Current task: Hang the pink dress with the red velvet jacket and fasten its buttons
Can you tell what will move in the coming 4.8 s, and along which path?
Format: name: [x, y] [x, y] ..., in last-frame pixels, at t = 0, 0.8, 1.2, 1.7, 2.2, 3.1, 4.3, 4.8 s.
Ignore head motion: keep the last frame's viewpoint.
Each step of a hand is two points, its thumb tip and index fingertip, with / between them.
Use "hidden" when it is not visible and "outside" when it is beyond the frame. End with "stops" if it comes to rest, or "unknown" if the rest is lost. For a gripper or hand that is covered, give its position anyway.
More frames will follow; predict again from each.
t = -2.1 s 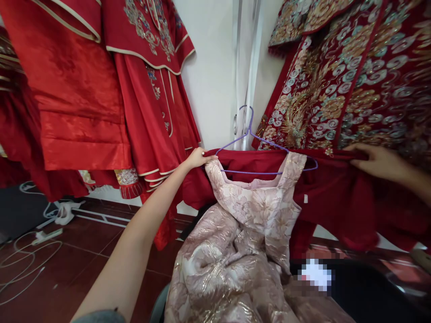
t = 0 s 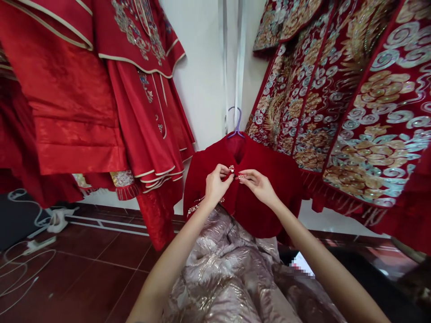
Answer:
left hand: [232, 175]/[229, 172] [235, 177]/[234, 173] [236, 175]/[235, 173] [239, 171]/[239, 171] [230, 180]/[232, 177] [221, 203]/[226, 180] [219, 189]/[212, 185] [210, 184]/[210, 182]
right hand: [241, 180]/[241, 175] [242, 170]/[238, 167] [240, 172]/[240, 168] [241, 171]/[246, 165] [233, 197]/[248, 177] [262, 200]/[260, 191] [238, 208]/[233, 203] [234, 205]/[230, 199]

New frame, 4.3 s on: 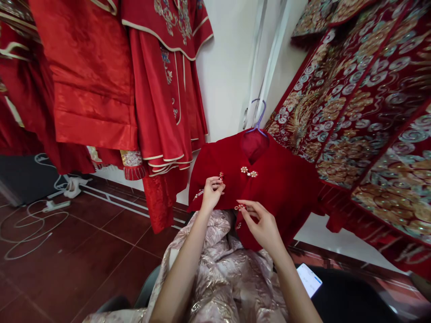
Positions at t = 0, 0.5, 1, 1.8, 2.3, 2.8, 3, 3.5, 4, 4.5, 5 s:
left hand: [225, 185]/[219, 180] [218, 179]/[217, 177] [214, 179]/[218, 178] [223, 183]/[223, 180] [216, 197]/[217, 190] [216, 207]/[220, 199] [216, 208]/[220, 202] [221, 208]/[220, 202] [222, 207]/[221, 203] [221, 209]/[223, 207] [220, 208]/[223, 207]
right hand: [243, 210]/[239, 202] [240, 205]/[237, 198] [228, 183]/[224, 179] [228, 180]/[225, 176] [240, 208]/[239, 203] [232, 211]/[232, 212] [231, 209]/[230, 206] [228, 203]/[225, 199] [229, 206]/[225, 200] [227, 207]/[225, 201] [226, 207]/[224, 204]

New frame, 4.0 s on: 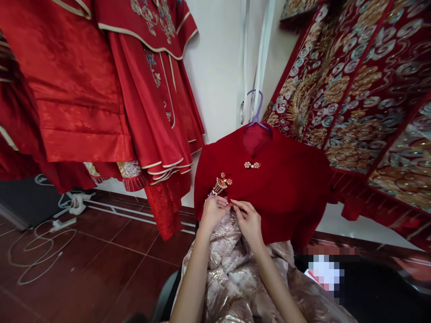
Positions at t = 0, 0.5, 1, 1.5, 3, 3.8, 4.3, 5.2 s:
left hand: [229, 208]/[228, 204] [229, 210]/[230, 207] [228, 210]/[230, 208] [224, 203]/[225, 202] [232, 208]/[230, 207] [229, 188]/[230, 191] [226, 180]/[228, 178] [255, 167]/[254, 166]
right hand: [237, 206]/[232, 201] [235, 207]/[232, 202] [234, 208]/[232, 204] [238, 206]/[237, 203] [237, 208]/[237, 206] [243, 211]/[242, 212] [246, 211]/[244, 211] [250, 217]/[249, 219]

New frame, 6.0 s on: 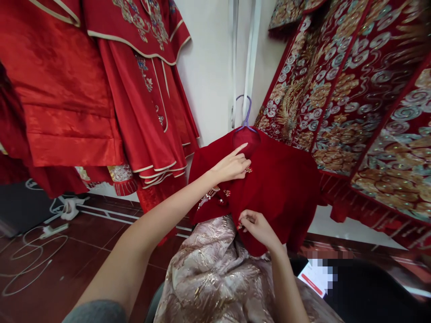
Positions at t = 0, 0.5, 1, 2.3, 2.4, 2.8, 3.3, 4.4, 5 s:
red velvet jacket: [255, 186] [254, 184] [254, 185] [254, 187] [253, 186] [251, 186] [253, 159] [275, 176] [188, 211]
left hand: [247, 171]/[244, 171] [247, 170]/[245, 171] [244, 170]/[245, 167] [238, 167]/[240, 164] [235, 167]/[237, 161] [236, 174]/[234, 166] [227, 174]/[213, 164] [209, 148]/[205, 154] [204, 152]/[201, 155]
right hand: [241, 221]/[240, 223] [242, 219]/[241, 221] [242, 219]/[241, 221] [261, 193]/[269, 183] [262, 181]/[280, 169] [233, 160]/[243, 140] [252, 173]/[268, 167] [302, 151]/[301, 170] [295, 153]/[294, 151]

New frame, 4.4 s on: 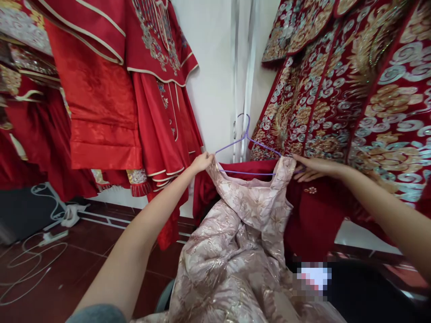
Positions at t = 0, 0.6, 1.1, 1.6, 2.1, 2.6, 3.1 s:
red velvet jacket: [269, 175] [203, 202] stops
left hand: [215, 155]/[211, 160] [211, 158]/[208, 161] [197, 164]/[195, 166] [210, 171]/[210, 172] [218, 180]/[216, 180] [220, 182]/[219, 184] [197, 168]/[199, 171]
right hand: [292, 157]/[292, 174] [286, 159]/[286, 157] [293, 161]/[296, 160] [300, 191]/[303, 193] [308, 175]/[310, 175] [287, 153]/[288, 152] [278, 153]/[280, 157]

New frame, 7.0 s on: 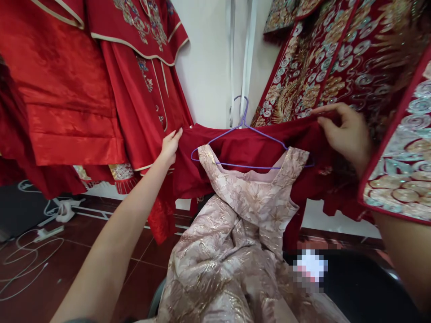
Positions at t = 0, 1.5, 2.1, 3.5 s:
red velvet jacket: [251, 154] [249, 175] stops
left hand: [182, 129]/[184, 129] [233, 172]/[230, 172] [231, 174]/[232, 173] [229, 174]/[234, 171]
right hand: [317, 121]/[311, 114] [242, 174]/[241, 171] stops

